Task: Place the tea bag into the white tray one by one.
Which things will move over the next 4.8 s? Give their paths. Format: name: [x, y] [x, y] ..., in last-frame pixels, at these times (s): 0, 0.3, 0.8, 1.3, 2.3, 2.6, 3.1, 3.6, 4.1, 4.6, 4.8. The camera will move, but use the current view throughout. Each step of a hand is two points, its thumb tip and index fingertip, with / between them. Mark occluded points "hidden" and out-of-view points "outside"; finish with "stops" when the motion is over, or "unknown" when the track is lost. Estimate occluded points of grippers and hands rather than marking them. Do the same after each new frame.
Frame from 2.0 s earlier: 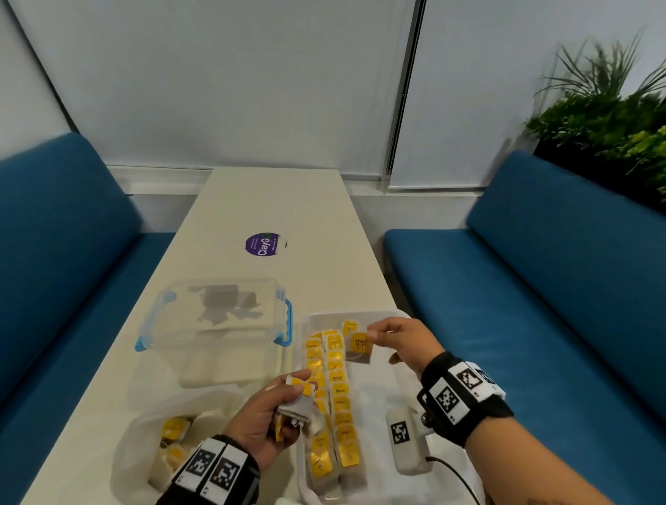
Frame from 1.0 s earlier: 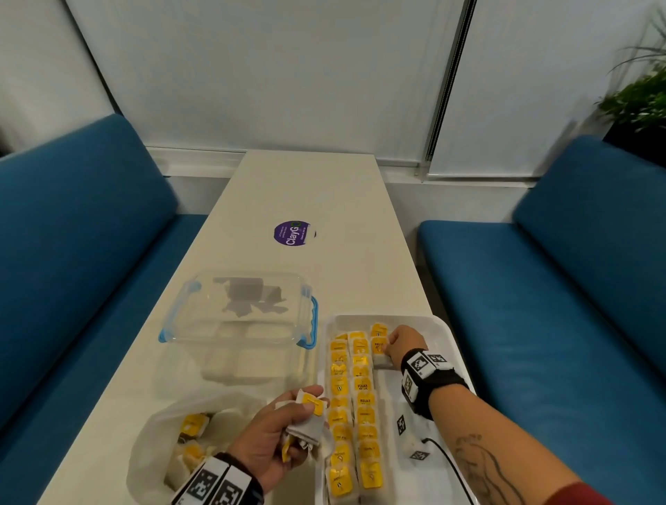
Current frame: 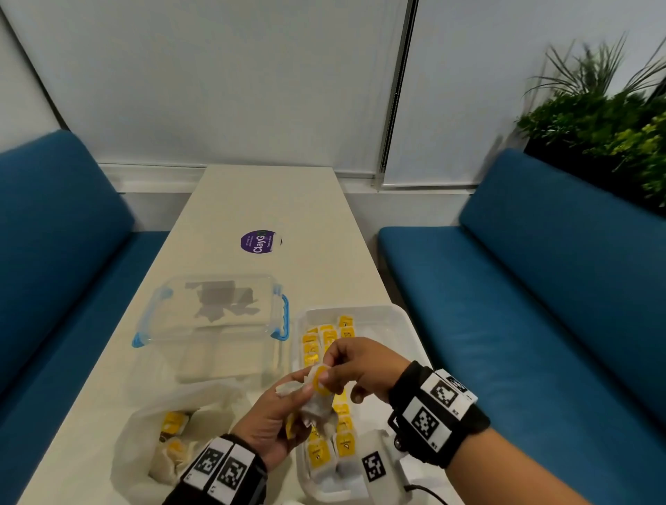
yellow-tagged tea bag: [319, 389] [323, 360] [357, 335] [352, 351] hidden hidden hidden [349, 343] stops
yellow-tagged tea bag: hidden hidden hidden hidden [306, 383] [311, 397] [344, 344] [365, 361] [353, 360] [365, 352] [368, 352]
bunch of tea bags: [302, 412] [302, 405] [288, 406] [276, 404] [290, 407] [296, 420] [284, 418] [287, 411] [271, 416] [274, 411] [279, 411]
left hand: [323, 402]/[336, 374] [305, 373]/[311, 373] [292, 378]/[295, 371] [284, 375]/[288, 370] [305, 377]/[317, 359] [306, 406]/[324, 375] [298, 372]/[307, 385] [302, 379]/[309, 383] [285, 383]/[293, 388] [288, 379]/[297, 383] [295, 378]/[304, 382]
right hand: [317, 380]/[326, 372] [327, 347]/[337, 342] [358, 332]/[360, 331] [356, 347]/[358, 344] [305, 394]/[292, 370] [308, 393]/[312, 380] [347, 337]/[357, 337] [365, 348]/[367, 347] [347, 354]/[351, 349] [359, 341]/[370, 338] [361, 340]/[376, 339]

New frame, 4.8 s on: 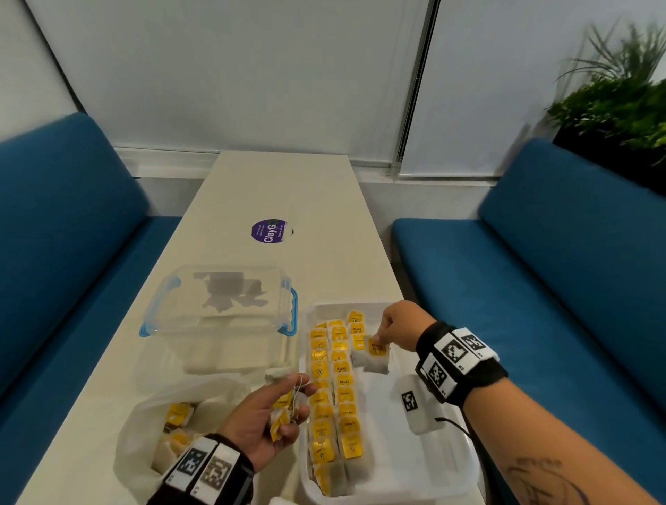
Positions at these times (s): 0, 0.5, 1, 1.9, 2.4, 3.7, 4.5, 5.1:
yellow-tagged tea bag: [378, 353] [366, 359] [362, 356] hidden hidden [360, 352] stops
yellow-tagged tea bag: hidden hidden hidden [322, 409] [341, 368] [363, 368] stops
yellow-tagged tea bag: hidden hidden hidden hidden hidden hidden [310, 388] [338, 386]
bunch of tea bags: [283, 411] [269, 413] [268, 415] [280, 419] [309, 393] [295, 402] [312, 411] [327, 424]
left hand: [301, 379]/[309, 382] [285, 383]/[295, 387] [282, 383]/[291, 388] [308, 395]/[310, 392] [330, 382]/[330, 379] [297, 367]/[316, 379] [298, 362]/[329, 360] [338, 405]/[341, 403]
right hand: [370, 340]/[386, 340] [372, 351]/[371, 351] [350, 347]/[356, 342] [324, 394]/[327, 396] [344, 361]/[354, 361] [364, 345]/[374, 345] [312, 386]/[323, 391] [334, 377]/[328, 364]

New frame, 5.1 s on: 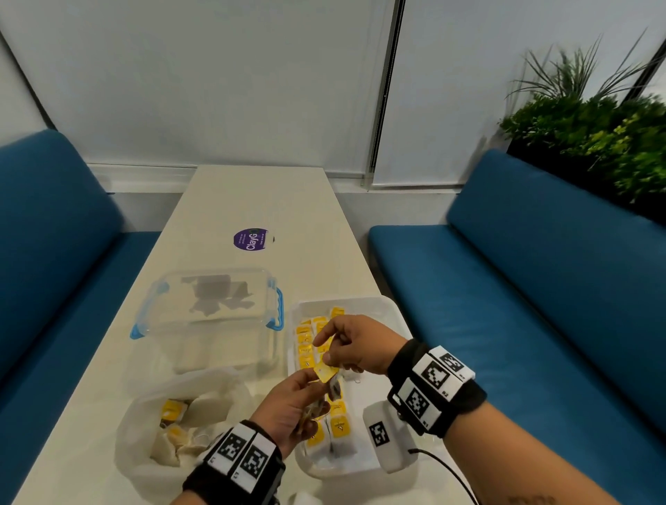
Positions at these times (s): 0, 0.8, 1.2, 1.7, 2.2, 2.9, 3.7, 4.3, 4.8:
yellow-tagged tea bag: [326, 367] [363, 327] [360, 328] [356, 370] [350, 371] [349, 368] stops
yellow-tagged tea bag: hidden hidden hidden hidden hidden [292, 392] [349, 331] [354, 382] [351, 375]
bunch of tea bags: [317, 401] [308, 398] [297, 395] [287, 396] [285, 396] [293, 406] hidden hidden hidden
left hand: [326, 384]/[329, 382] [319, 380]/[317, 369] [313, 374]/[312, 365] [305, 373]/[304, 364] [297, 371]/[301, 364] [291, 358]/[309, 369] [315, 382]/[315, 368] [305, 388]/[309, 365] [298, 385]/[313, 360]
right hand: [321, 357]/[316, 346] [364, 313]/[362, 318] [361, 315]/[366, 318] [360, 359]/[363, 366] [350, 364]/[357, 363] [297, 382]/[299, 379] [348, 325]/[356, 332] [361, 375]/[360, 373] [348, 363]/[358, 355]

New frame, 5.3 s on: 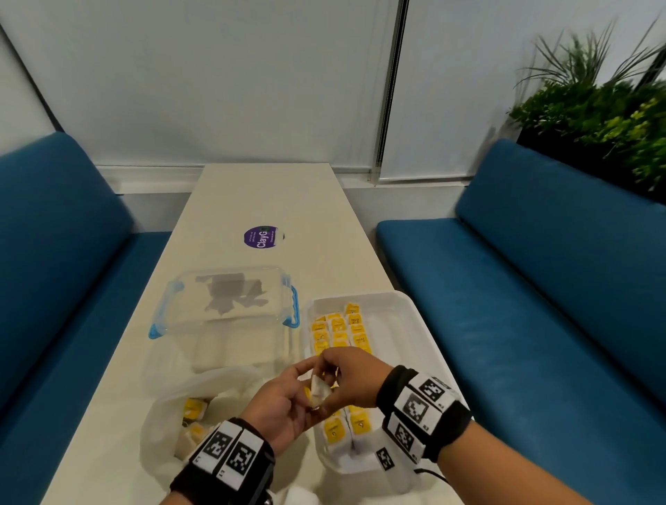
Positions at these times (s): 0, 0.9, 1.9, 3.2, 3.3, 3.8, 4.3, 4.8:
yellow-tagged tea bag: [317, 389] [343, 389] [373, 384] stops
bunch of tea bags: hidden hidden hidden [181, 441] [181, 441] [182, 465] [186, 455] [250, 364]
left hand: [309, 407]/[331, 363] [342, 379]/[344, 366] [338, 377]/[342, 367] [138, 461]/[152, 401] [148, 445]/[156, 397] [136, 460]/[156, 402] [132, 467]/[149, 406] [203, 340]/[208, 322]
right hand: [317, 411]/[312, 378] [351, 394]/[356, 372] [377, 389]/[388, 391] [197, 478]/[184, 428] [193, 485]/[169, 439] outside/[168, 466] [206, 478]/[196, 461] [249, 387]/[243, 370]

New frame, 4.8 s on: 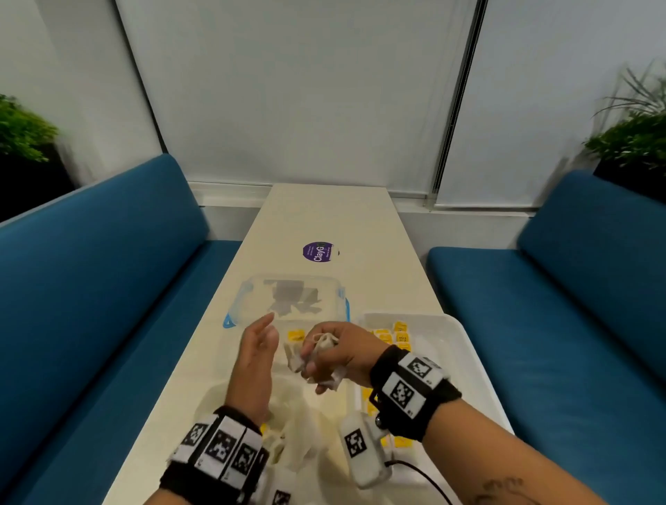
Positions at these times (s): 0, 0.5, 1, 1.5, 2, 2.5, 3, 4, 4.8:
bunch of tea bags: [311, 356] [366, 359] [380, 372] [372, 383] [378, 385] [382, 385] [367, 389] [365, 390] [371, 375]
yellow-tagged tea bag: hidden hidden hidden [394, 367] [409, 367] [418, 377] [429, 411] hidden hidden
yellow-tagged tea bag: hidden hidden hidden hidden hidden hidden hidden [373, 397] [387, 384]
left hand: [275, 330]/[279, 316] [361, 340]/[386, 347] [383, 356]/[392, 363] [376, 357]/[389, 369] [382, 344]/[400, 356] [398, 360]/[398, 370] [379, 366]/[378, 376] [363, 360]/[388, 371] [365, 350]/[389, 358]
right hand: [308, 376]/[306, 359] [352, 362]/[357, 342] [385, 375]/[392, 347] [394, 367]/[400, 365] [410, 368]/[400, 344] [411, 385]/[416, 372] [435, 409]/[430, 404] [383, 407]/[371, 390] [385, 401]/[387, 371]

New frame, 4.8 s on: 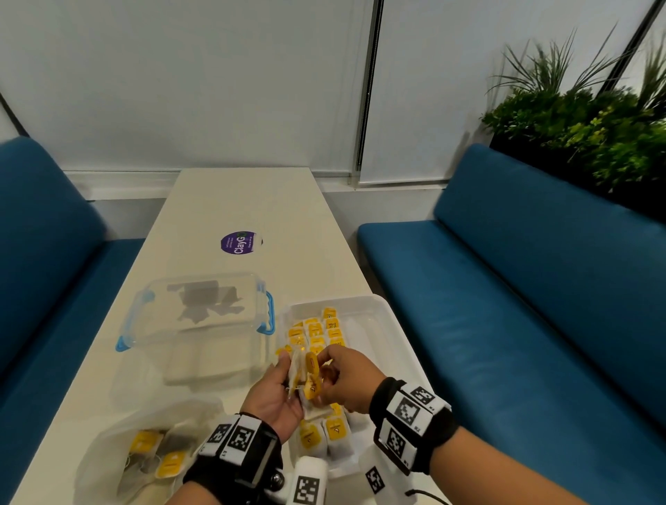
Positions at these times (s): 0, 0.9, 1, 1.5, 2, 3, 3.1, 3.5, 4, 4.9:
bunch of tea bags: [297, 374] [295, 376] [295, 375] [295, 387] [295, 383] [294, 381] [296, 383] [299, 391] [309, 396] [311, 391]
yellow-tagged tea bag: [312, 382] [349, 401] [351, 408] stops
yellow-tagged tea bag: hidden [336, 452] [336, 452] [333, 455] [311, 403] [354, 386] [363, 406] [361, 430] [359, 424] [359, 424]
left hand: [288, 349]/[314, 352] [287, 353]/[300, 361] [287, 353]/[298, 360] [286, 362]/[299, 362] [286, 359]/[296, 355] [290, 365]/[298, 367] [292, 366]/[301, 368] [294, 371]/[305, 377] [302, 371]/[316, 375] [307, 369]/[317, 372]
right hand: [312, 399]/[312, 367] [349, 404]/[341, 399] [354, 418]/[347, 410] [352, 453]/[342, 450] [332, 396]/[323, 393] [365, 381]/[365, 376] [373, 402]/[372, 399] [367, 424]/[380, 435] [364, 412]/[371, 405] [337, 367]/[343, 364]

